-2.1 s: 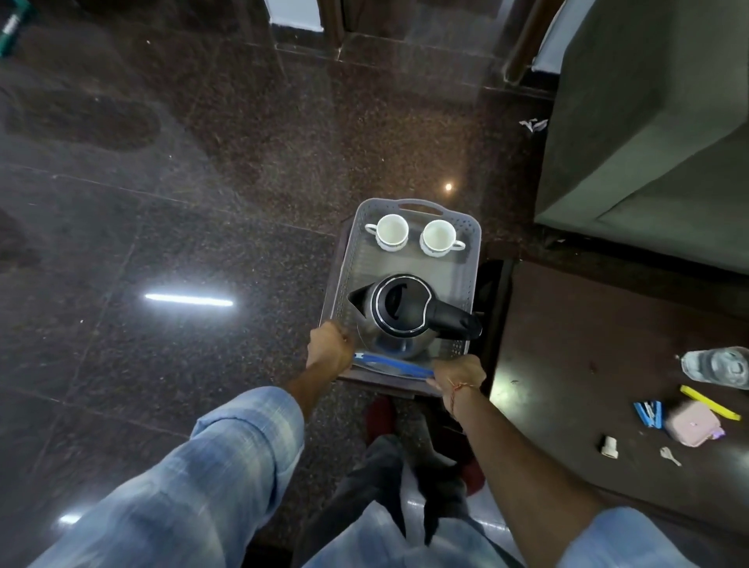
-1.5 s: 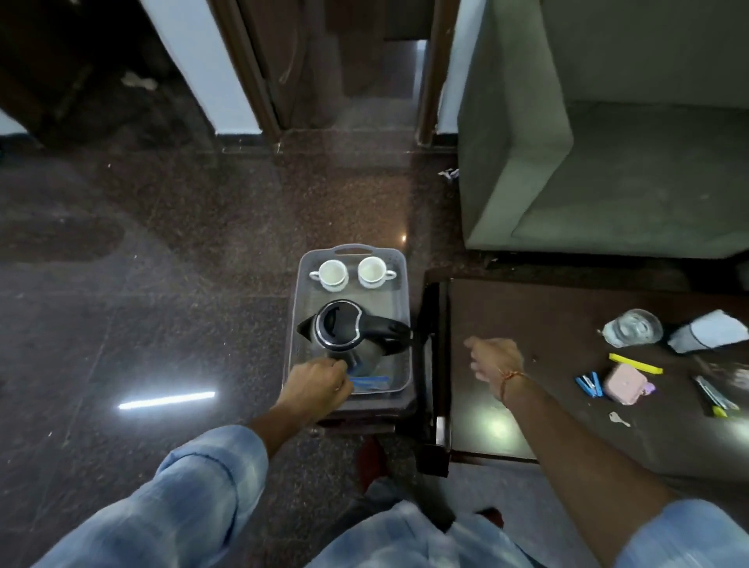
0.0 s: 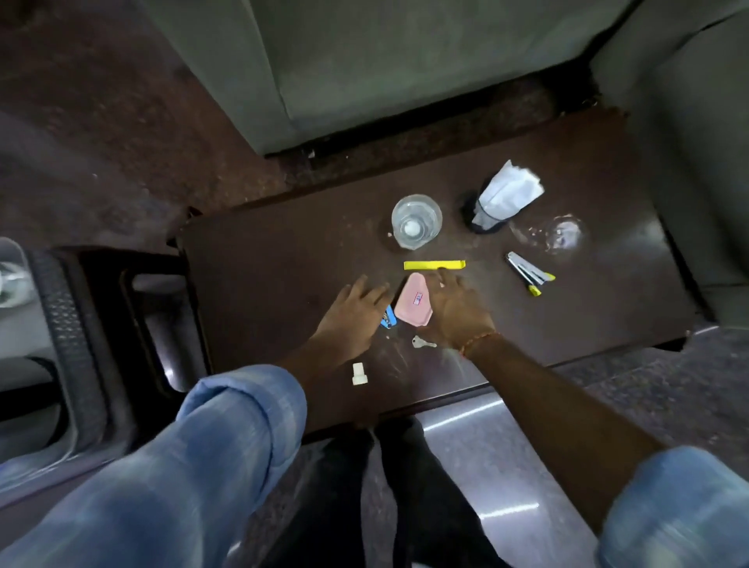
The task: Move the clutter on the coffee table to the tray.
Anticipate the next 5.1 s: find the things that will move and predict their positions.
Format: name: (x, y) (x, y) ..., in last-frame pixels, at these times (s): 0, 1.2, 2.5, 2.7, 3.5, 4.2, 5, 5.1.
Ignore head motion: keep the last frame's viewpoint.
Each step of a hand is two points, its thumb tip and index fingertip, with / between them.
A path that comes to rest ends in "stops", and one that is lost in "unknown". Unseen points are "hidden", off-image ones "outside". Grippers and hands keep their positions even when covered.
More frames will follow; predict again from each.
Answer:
blue clothespins: (387, 317) outside outside outside hidden hidden outside outside
small pink box: (413, 300) outside (13, 320) outside hidden hidden (19, 323) (19, 323)
long yellow clip: (434, 265) (434, 265) (434, 265) (434, 265) (434, 265) (434, 265) (347, 260) (248, 250)
small purple bottle: (439, 298) (439, 298) (439, 298) (439, 298) (439, 298) (452, 293) (392, 296) (296, 289)
left hand: (366, 326)/(388, 287) outside outside outside (37, 251)/(22, 212) (419, 292)/(431, 265) (303, 270)/(316, 258) (196, 259)/(210, 245)
right hand: (418, 334)/(429, 271) outside outside/(30, 299) outside/(6, 295) (298, 285)/(383, 268) (444, 317)/(463, 294) (381, 307)/(390, 306) (290, 312)/(290, 306)

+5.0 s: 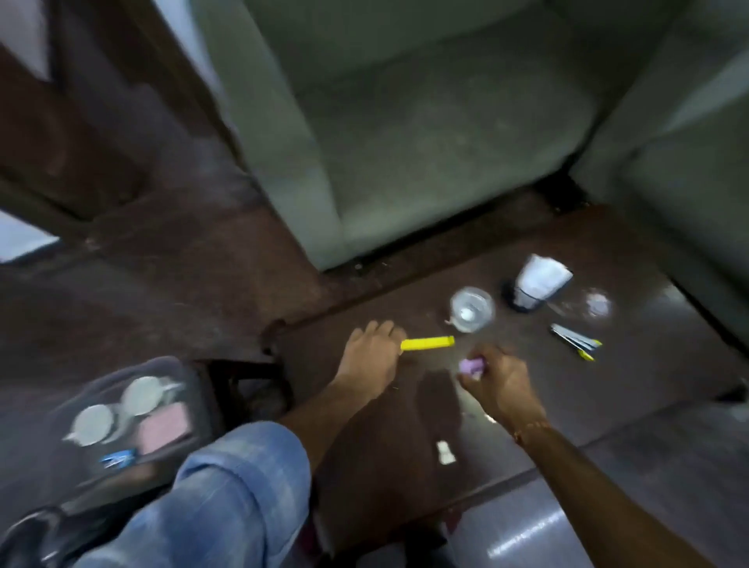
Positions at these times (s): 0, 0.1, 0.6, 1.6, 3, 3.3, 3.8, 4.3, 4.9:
long yellow clip: (426, 343) (356, 342) (7, 448) (111, 458) hidden hidden (109, 461) stops
small purple bottle: (472, 367) (406, 366) (103, 397) (173, 415) (164, 419) stops
small white plastic piece: (445, 452) (445, 452) (445, 452) (445, 452) (445, 452) (439, 448) (428, 442) (376, 441) (360, 449)
silver key: (492, 414) (492, 414) (492, 414) (492, 414) (492, 414) (492, 414) (487, 417) (482, 420) (392, 413)
left hand: (397, 354)/(405, 343) (324, 353)/(332, 341) outside (55, 482)/(77, 464) (453, 456)/(454, 427) (456, 452)/(446, 432) (432, 450)/(432, 433) (382, 448)/(384, 431) (366, 457)/(367, 437)
right hand: (465, 376)/(474, 374) (400, 386)/(405, 379) (86, 412)/(75, 414) (157, 431)/(163, 408) (552, 398)/(553, 381) (500, 433)/(493, 417) (481, 414)/(495, 407) (482, 428)/(490, 413) (464, 419)/(475, 424)

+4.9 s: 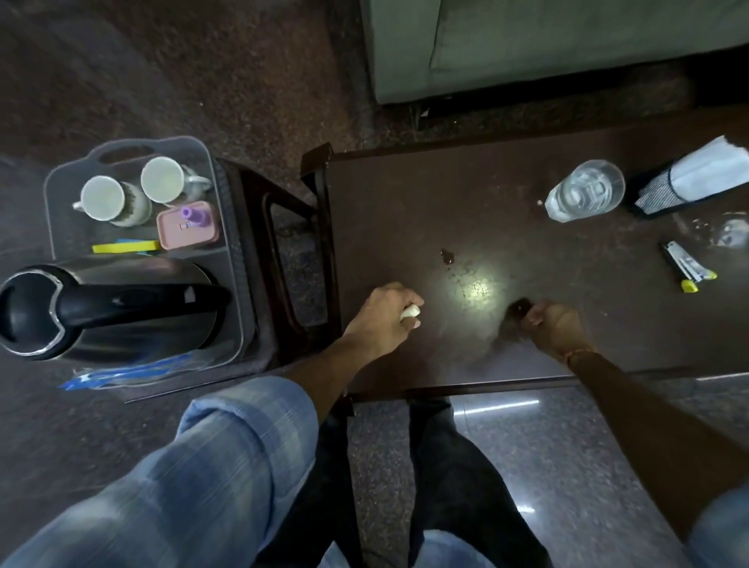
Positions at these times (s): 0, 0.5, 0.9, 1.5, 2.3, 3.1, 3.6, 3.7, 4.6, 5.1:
small white plastic piece: (410, 312) (298, 242) (26, 186) (100, 250) hidden hidden hidden hidden hidden hidden
silver key: (460, 284) (352, 238) (137, 200) (156, 213) (174, 226) stops
metal stapler with yellow tips: (688, 266) (688, 266) (688, 266) (688, 266) (688, 266) (688, 266) (688, 266) (687, 258) (668, 126) (105, 167)
left hand: (416, 321)/(421, 301) (310, 257)/(316, 230) (52, 205)/(48, 181) (98, 257)/(104, 247) (85, 239)/(82, 215) (734, 217)/(736, 145) (710, 311)/(743, 246) (674, 315)/(708, 254) (431, 221)/(455, 103) outside
right hand: (526, 315)/(534, 323) (359, 244)/(361, 243) (143, 211)/(138, 198) (152, 214)/(159, 218) (189, 182)/(187, 184) outside (723, 277)/outside (701, 277)/(727, 256) (662, 172)/(693, 166) (90, 188)/(92, 159)

